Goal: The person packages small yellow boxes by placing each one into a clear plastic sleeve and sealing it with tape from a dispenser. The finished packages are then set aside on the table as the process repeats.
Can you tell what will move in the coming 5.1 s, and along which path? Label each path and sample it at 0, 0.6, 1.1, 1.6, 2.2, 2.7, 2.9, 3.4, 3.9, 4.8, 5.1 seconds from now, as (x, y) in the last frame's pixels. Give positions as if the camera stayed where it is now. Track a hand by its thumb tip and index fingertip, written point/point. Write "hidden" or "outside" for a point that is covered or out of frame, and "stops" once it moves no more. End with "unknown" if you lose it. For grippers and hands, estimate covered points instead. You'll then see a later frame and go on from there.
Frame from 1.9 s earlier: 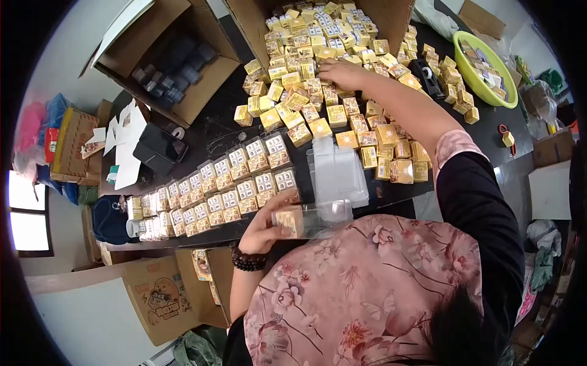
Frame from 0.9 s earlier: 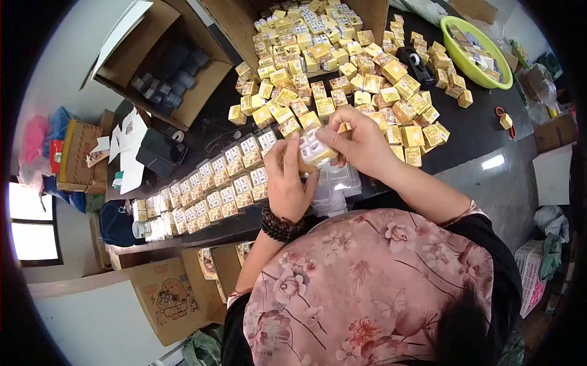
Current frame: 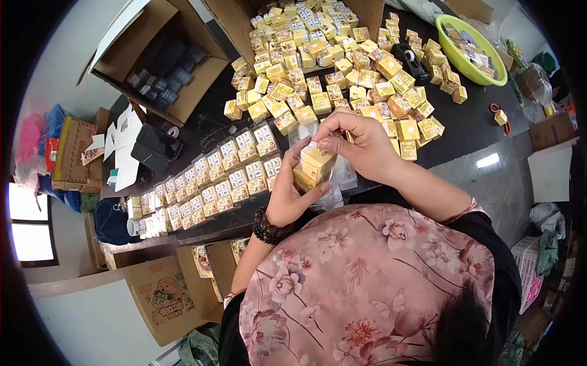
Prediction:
clear plastic sleeve with yellow box inside: (312, 168) (312, 163) (319, 176) (327, 172) (336, 177) (340, 173) (344, 172) (330, 150) (311, 155) (320, 147) (312, 144)
small yellow and white box: (317, 158) (308, 153) (316, 167) (327, 163) (335, 168) (339, 164) (343, 163) (326, 142) (314, 147) (312, 137) (303, 135)
left hand: (329, 186)/(309, 142) (323, 178)/(295, 135) (321, 182)/(309, 149) (328, 174)/(304, 143) (329, 176)/(327, 155) (330, 174)/(328, 151) (335, 172)/(333, 148) (326, 164)/(317, 144) (316, 167)/(324, 158) (318, 158)/(298, 128) (310, 155)/(288, 126)
right hand: (321, 145)/(318, 141) (330, 150)/(333, 122) (331, 160)/(317, 146) (327, 156)/(324, 150) (361, 139)/(354, 132) (425, 71)/(425, 74) (428, 70)/(426, 72) (432, 80)/(431, 80) (329, 151)/(337, 165) (423, 69)/(422, 72) (430, 71)/(428, 71)

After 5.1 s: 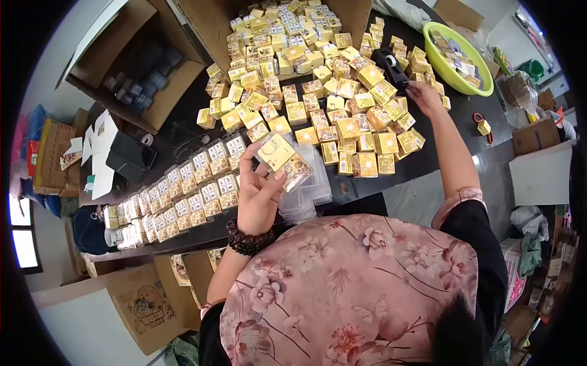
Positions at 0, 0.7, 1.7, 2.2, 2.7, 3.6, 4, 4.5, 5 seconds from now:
clear plastic sleeve with yellow box inside: (284, 162) (245, 172) (117, 240) stops
small yellow and white box: (275, 152) (231, 166) (115, 237) stops
clear plastic sleeve: hidden hidden hidden (275, 180) (285, 175) (311, 191) (334, 212) (342, 211) (310, 171)
small yellow printed box: hidden hidden hidden hidden hidden (414, 126) (414, 126) (407, 121) (348, 167)
left hand: (282, 173)/(259, 142) (256, 184)/(213, 159) (121, 242)/(110, 242) (255, 196)/(247, 186) (290, 171)/(272, 161) (296, 195)/(283, 175) (314, 222)/(316, 217) (317, 226)/(328, 216) (294, 187)/(291, 161)
right hand: (412, 80)/(409, 81) (289, 186)/(291, 187) (290, 172)/(300, 175) (314, 163)/(318, 162) (341, 171)/(343, 168) (323, 195)/(321, 191) (331, 218)/(312, 213) (404, 126)/(414, 108) (341, 183)/(340, 146)

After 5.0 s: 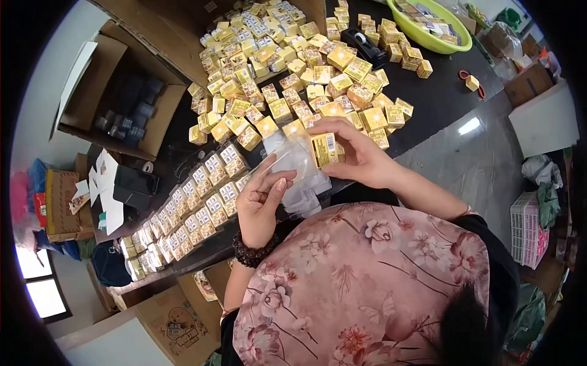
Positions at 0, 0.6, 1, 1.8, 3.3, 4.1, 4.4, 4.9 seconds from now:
clear plastic sleeve: (292, 163) (278, 164) (285, 149) (278, 179) (249, 174) (256, 183) (262, 181) (273, 185)
small yellow printed box: (324, 150) (289, 154) (287, 147) (278, 182) (251, 182) (249, 195) (255, 193) (276, 198)
small yellow and white box: hidden hidden hidden hidden (287, 113) (263, 173) (269, 171) (275, 178)
left hand: (281, 182)/(275, 157) (283, 188)/(274, 161) (274, 217)/(279, 202) (283, 188)/(255, 165) (269, 193)/(247, 167) (280, 194)/(261, 169) (283, 192)/(263, 172) (288, 196)/(263, 162)
right hand: (326, 168)/(315, 132) (308, 160)/(295, 133) (304, 161)/(303, 122) (281, 171)/(277, 167) (298, 107)/(279, 98) (290, 168)/(278, 165) (279, 158)/(276, 152) (284, 172)/(271, 165)

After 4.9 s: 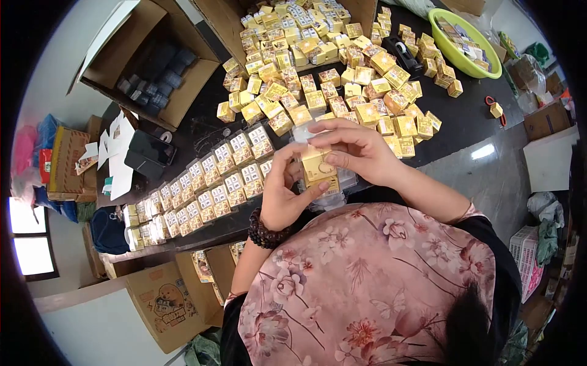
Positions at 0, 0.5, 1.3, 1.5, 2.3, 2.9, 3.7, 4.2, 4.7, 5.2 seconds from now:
clear plastic sleeve: (318, 170) (326, 172) (330, 178) (323, 173) (334, 171) (324, 141) (320, 142) (320, 149) (334, 166) (329, 175)
small yellow printed box: (322, 183) (330, 187) (332, 190) (326, 187) (336, 185) (319, 152) (315, 154) (314, 159) (341, 180) (335, 188)
small yellow and white box: (317, 164) (324, 163) (329, 170) (321, 163) (332, 159) (326, 135) (321, 137) (324, 142) (329, 156) (323, 162)
left hand: (325, 185)/(308, 146) (329, 179)/(303, 144) (331, 182)/(322, 152) (322, 178)/(313, 152) (334, 176)/(326, 149) (327, 159)/(329, 146) (325, 157)/(313, 130) (320, 162)/(333, 146) (338, 174)/(325, 144) (330, 176)/(320, 145)
right hand: (328, 160)/(317, 150) (327, 159)/(320, 151) (345, 166)/(329, 157) (413, 66)/(415, 63) (423, 77)/(422, 76) (344, 145)/(343, 150) (351, 152)/(351, 155) (336, 153)/(339, 159) (387, 84)/(390, 81) (424, 62)/(422, 64)

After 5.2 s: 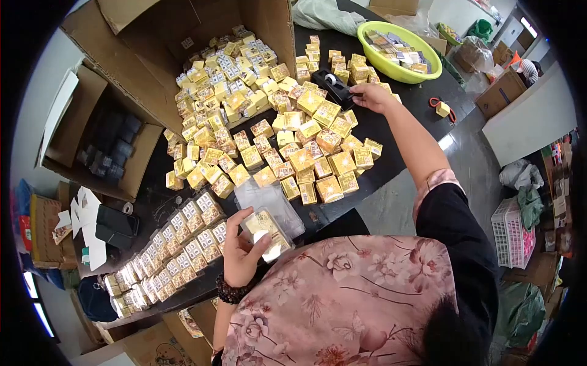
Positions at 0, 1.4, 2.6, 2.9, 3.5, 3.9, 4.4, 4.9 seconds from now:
clear plastic sleeve: (266, 235) (204, 249) hidden hidden hidden hidden hidden hidden
small yellow printed box: (274, 246) (215, 255) hidden hidden hidden hidden hidden hidden
small yellow and white box: (259, 225) (194, 244) hidden hidden hidden hidden hidden hidden
black tape dispenser: (333, 89) (333, 89) (334, 87) (360, 100) (392, 140) stops
clear plastic sleeve: hidden hidden (261, 214) (261, 209) (346, 174) (367, 176) (371, 175) (385, 197)
left hand: (267, 236)/(252, 210) (194, 257)/(197, 234) (253, 231)/(240, 221) (270, 220)/(238, 209) (340, 178)/(323, 149) (359, 183)/(356, 148) (373, 184)/(373, 173) (375, 214)/(375, 211)
right hand: (352, 88)/(351, 90) (243, 246)/(256, 238) (340, 103)/(351, 93) (367, 113)/(375, 104) (363, 184)/(354, 186) (382, 179)/(383, 177) (380, 189)/(375, 177) (397, 193)/(376, 179)

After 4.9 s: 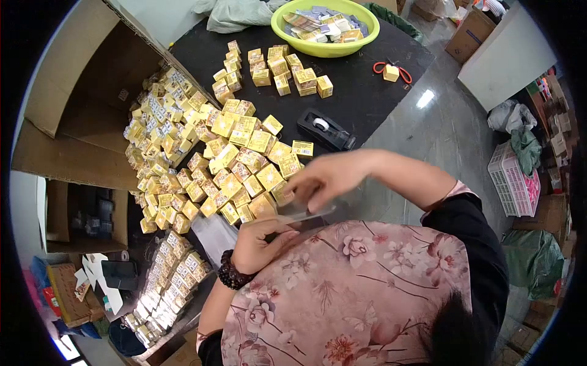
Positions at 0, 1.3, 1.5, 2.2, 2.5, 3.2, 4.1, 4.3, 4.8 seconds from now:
clear plastic sleeve: (298, 218) (245, 208) (223, 215) (185, 259) (188, 268) (192, 268) (194, 268) stops
small yellow printed box: (291, 167) (262, 191) (237, 202) (198, 248) (198, 262) (203, 263) (205, 263) stops
left hand: (292, 237)/(293, 234) (248, 229)/(242, 203) (236, 237)/(221, 210) (192, 271)/(172, 256) (196, 274)/(179, 258) (202, 272)/(178, 259) (200, 273)/(184, 258) (201, 273)/(185, 258) (203, 274)/(189, 259)
right hand: (314, 209)/(290, 197) (269, 192)/(261, 173) (244, 209)/(236, 188) (203, 256)/(188, 231) (200, 268)/(190, 258) (196, 262)/(190, 258) (200, 257)/(197, 257) (202, 259)/(199, 259) (205, 262)/(204, 259)

